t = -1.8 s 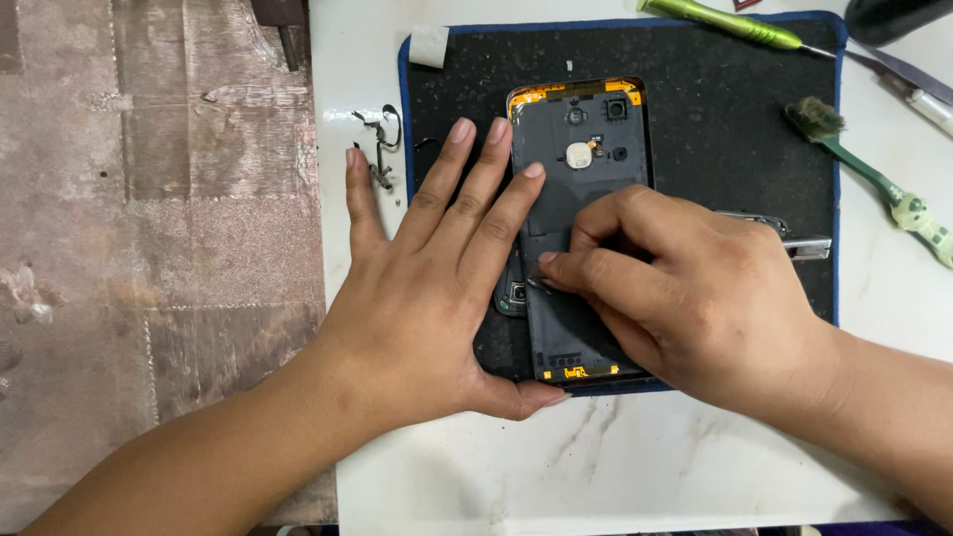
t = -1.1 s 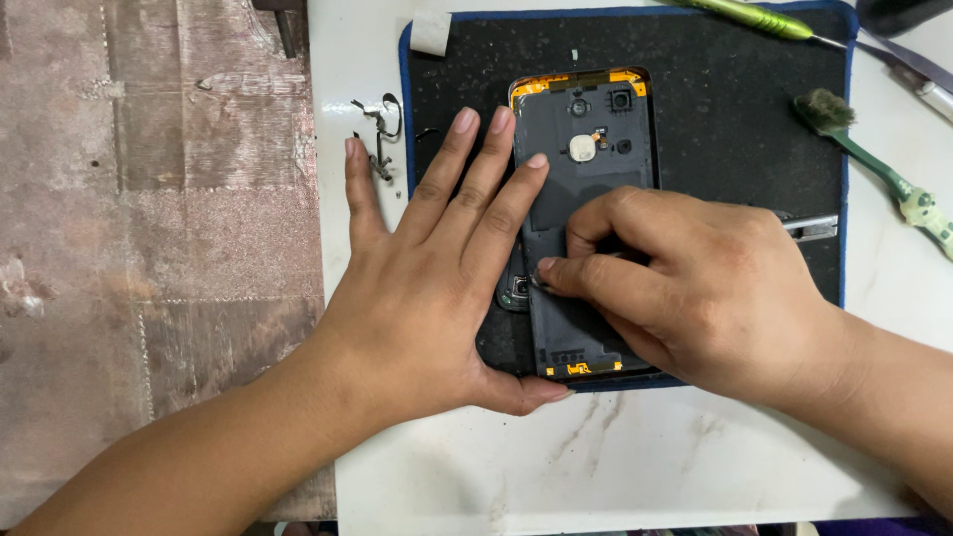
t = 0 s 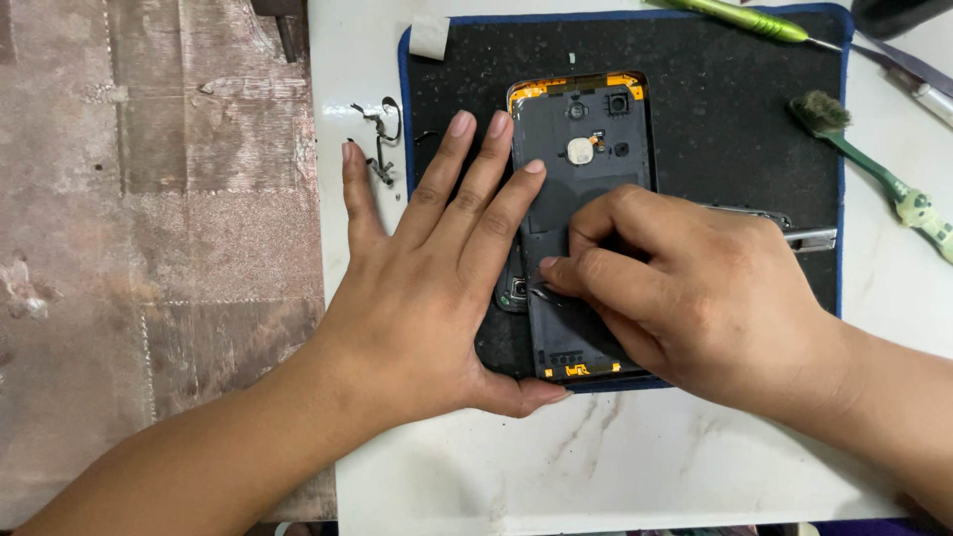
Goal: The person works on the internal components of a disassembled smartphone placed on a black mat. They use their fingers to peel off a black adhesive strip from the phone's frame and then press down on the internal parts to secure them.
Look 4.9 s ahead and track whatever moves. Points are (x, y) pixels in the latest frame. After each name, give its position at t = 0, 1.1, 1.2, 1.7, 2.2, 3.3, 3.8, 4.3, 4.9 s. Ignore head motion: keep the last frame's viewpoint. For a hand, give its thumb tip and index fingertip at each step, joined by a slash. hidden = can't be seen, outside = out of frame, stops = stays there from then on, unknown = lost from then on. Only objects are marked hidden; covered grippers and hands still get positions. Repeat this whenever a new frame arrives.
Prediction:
flat metal blade tool: (809, 240) (804, 241) (801, 239) (802, 232) (803, 247) (810, 242) (809, 225) (586, 327) (569, 305)
right hand: (587, 293)/(566, 271) (578, 298)/(568, 280) (573, 297)/(570, 281) (577, 303)/(570, 284) (579, 296)/(569, 274) (587, 297)/(565, 277) (596, 305)/(575, 285) (574, 329)/(552, 283) (589, 301)/(561, 277)

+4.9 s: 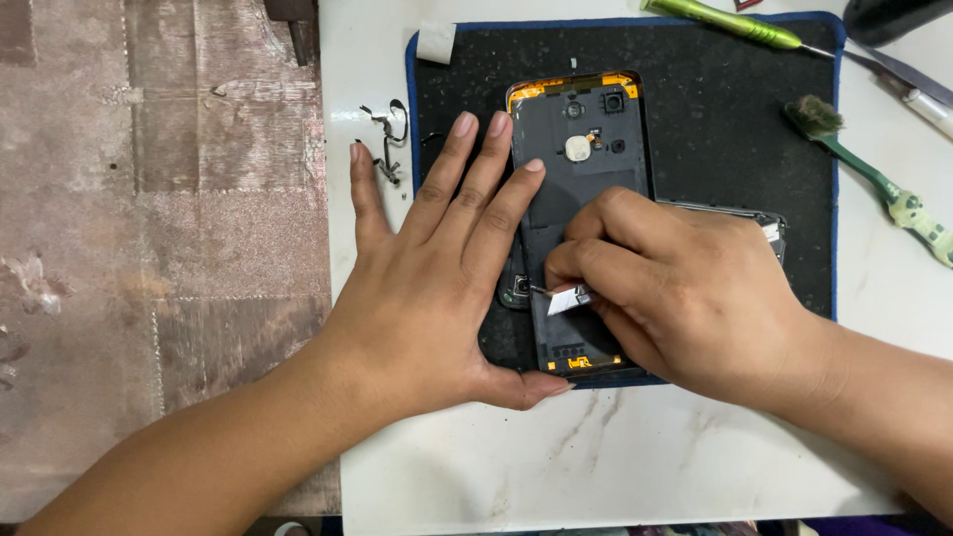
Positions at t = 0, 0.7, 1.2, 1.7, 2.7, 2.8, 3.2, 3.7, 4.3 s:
flat metal blade tool: (572, 299) (590, 313) (676, 223) (645, 315) (623, 391) (618, 416) (630, 413) (736, 206) (891, 205)
thin black adhesive strip: (541, 290) (575, 255) (603, 225) (570, 314) (550, 332) (542, 342) (458, 224) (360, 86) (334, 105)
left hand: (550, 408)/(518, 168) (554, 401)/(520, 162) (559, 406)/(520, 165) (588, 389)/(583, 275) (546, 400)/(545, 326) (547, 398)/(549, 350) (501, 326)/(519, 320) (328, 122)/(360, 64) (589, 452)/(551, 197)
right hand: (591, 296)/(565, 271) (612, 320)/(577, 296) (643, 232)/(650, 214) (623, 329)/(602, 300) (576, 351)/(576, 336) (561, 375)/(560, 359) (591, 362)/(569, 356) (653, 190)/(665, 142) (625, 266)/(622, 238)

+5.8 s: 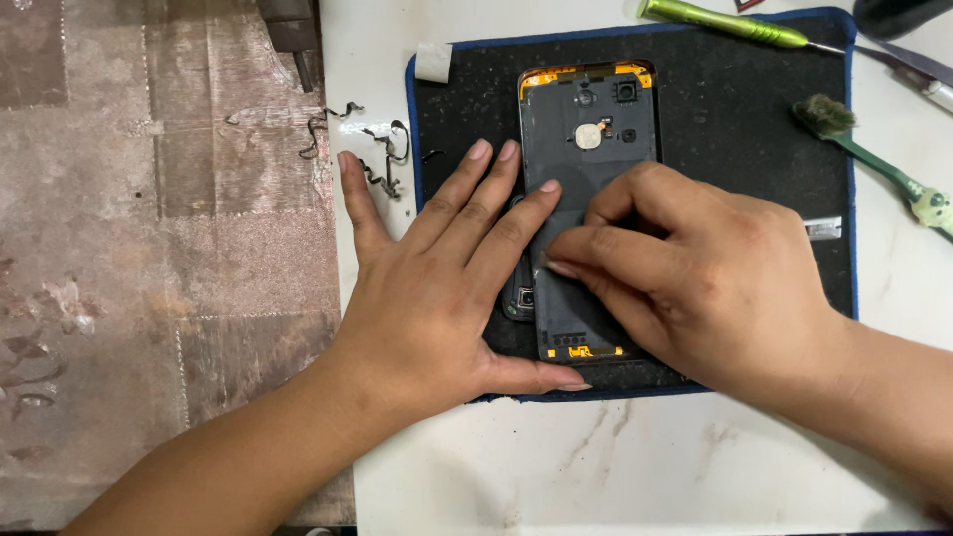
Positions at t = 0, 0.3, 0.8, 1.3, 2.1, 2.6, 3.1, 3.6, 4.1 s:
flat metal blade tool: (822, 228) (819, 228) (819, 224) (816, 220) (813, 208) (811, 208) (819, 220) (816, 215) (803, 205)
right hand: (583, 281)/(563, 253) (582, 281)/(562, 253) (584, 282)/(564, 255) (580, 284)/(560, 259) (581, 282)/(560, 257) (581, 290)/(561, 266) (586, 280)/(559, 255) (584, 281)/(560, 257) (583, 307)/(563, 286)

